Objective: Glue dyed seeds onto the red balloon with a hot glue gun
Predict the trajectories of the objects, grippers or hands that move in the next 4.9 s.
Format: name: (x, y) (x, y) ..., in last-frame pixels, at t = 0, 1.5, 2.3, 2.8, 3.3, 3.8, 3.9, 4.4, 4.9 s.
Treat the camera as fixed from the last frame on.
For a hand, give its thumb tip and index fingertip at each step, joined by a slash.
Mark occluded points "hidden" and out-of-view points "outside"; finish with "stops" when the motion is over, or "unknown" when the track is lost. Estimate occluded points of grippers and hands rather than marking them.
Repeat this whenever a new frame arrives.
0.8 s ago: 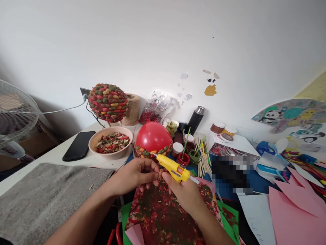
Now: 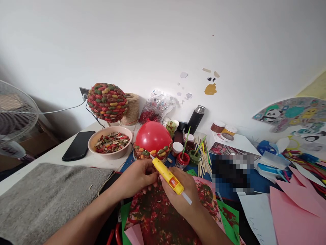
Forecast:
yellow hot glue gun: (168, 176) (173, 170) (172, 171) (185, 164) (186, 162) (190, 160) (186, 162) (182, 165) (178, 167)
dark green dyed seed: hidden hidden hidden (163, 175) (166, 188) (160, 181) (156, 168) (154, 160) (153, 158)
left hand: (160, 177)/(158, 176) (169, 175)/(163, 170) (167, 169)/(165, 168) (164, 177)/(167, 168) (163, 194)/(178, 173) (161, 186)/(167, 171) (159, 173)/(158, 163) (155, 162)/(152, 155) (154, 161)/(152, 154)
right hand: (165, 174)/(164, 182) (167, 170)/(163, 173) (166, 171)/(161, 170) (179, 166)/(167, 166) (187, 161)/(167, 163) (191, 159)/(172, 162) (187, 162)/(169, 165) (180, 167)/(164, 168) (173, 171)/(162, 173)

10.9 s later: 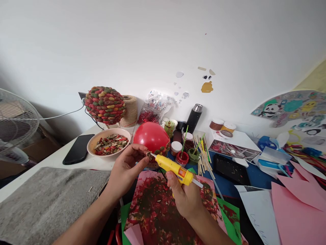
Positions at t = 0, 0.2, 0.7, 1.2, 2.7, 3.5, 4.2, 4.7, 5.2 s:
dark green dyed seed: (149, 155) (149, 155) (149, 155) (150, 155) (148, 154) (147, 153) (147, 152) (146, 152) (103, 137)
left hand: (150, 157)/(145, 152) (151, 156)/(146, 151) (151, 156)/(146, 152) (151, 156)/(146, 152) (149, 155)/(144, 151) (148, 155)/(143, 150) (148, 154)/(143, 150) (147, 154)/(144, 149) (107, 140)/(100, 135)

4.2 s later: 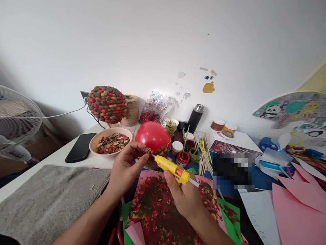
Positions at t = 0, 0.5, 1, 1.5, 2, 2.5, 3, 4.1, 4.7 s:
yellow hot glue gun: (172, 169) (170, 170) (177, 166) (179, 166) (178, 167) (178, 168) (176, 168) (174, 170) (172, 173)
dark green dyed seed: (148, 152) (148, 151) (105, 136) (141, 152) hidden hidden hidden hidden hidden
left hand: (149, 154)/(145, 149) (149, 154)/(146, 149) (110, 139)/(103, 134) (137, 153)/(141, 149) (142, 151)/(146, 151) (145, 151)/(150, 151) (145, 150)/(150, 151) (116, 139)/(119, 137) (117, 143)/(118, 145)
right hand: (166, 169)/(166, 181) (164, 170)/(165, 182) (172, 167)/(171, 183) (175, 168)/(172, 182) (173, 168)/(169, 182) (173, 168)/(168, 181) (171, 169)/(166, 181) (169, 172)/(166, 184) (166, 174)/(165, 186)

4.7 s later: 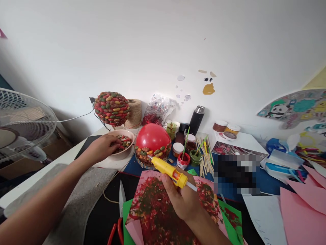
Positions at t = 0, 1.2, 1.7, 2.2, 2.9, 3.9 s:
yellow hot glue gun: (170, 172) (168, 173) (167, 173) (165, 176) (177, 164) (185, 158)
green and red dyed seed: hidden hidden hidden hidden (161, 168) (165, 175)
left hand: (120, 144)/(122, 146) (120, 140)/(120, 143) (124, 140)/(125, 142) (126, 140)/(125, 141) (161, 168)/(159, 172) (165, 178)/(167, 176)
right hand: (163, 173)/(163, 184) (161, 173)/(161, 185) (161, 174)/(162, 186) (159, 176)/(162, 189) (169, 164)/(165, 173) (186, 156)/(168, 163)

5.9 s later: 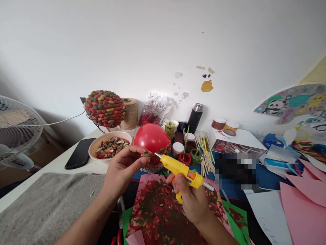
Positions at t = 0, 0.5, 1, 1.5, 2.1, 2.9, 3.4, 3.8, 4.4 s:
green and red dyed seed: (147, 155) (149, 157) (153, 160) stops
left hand: (147, 157)/(145, 154) (151, 159)/(148, 155) (153, 161)/(151, 157) stops
right hand: (176, 174)/(165, 182) (174, 175)/(171, 192) stops

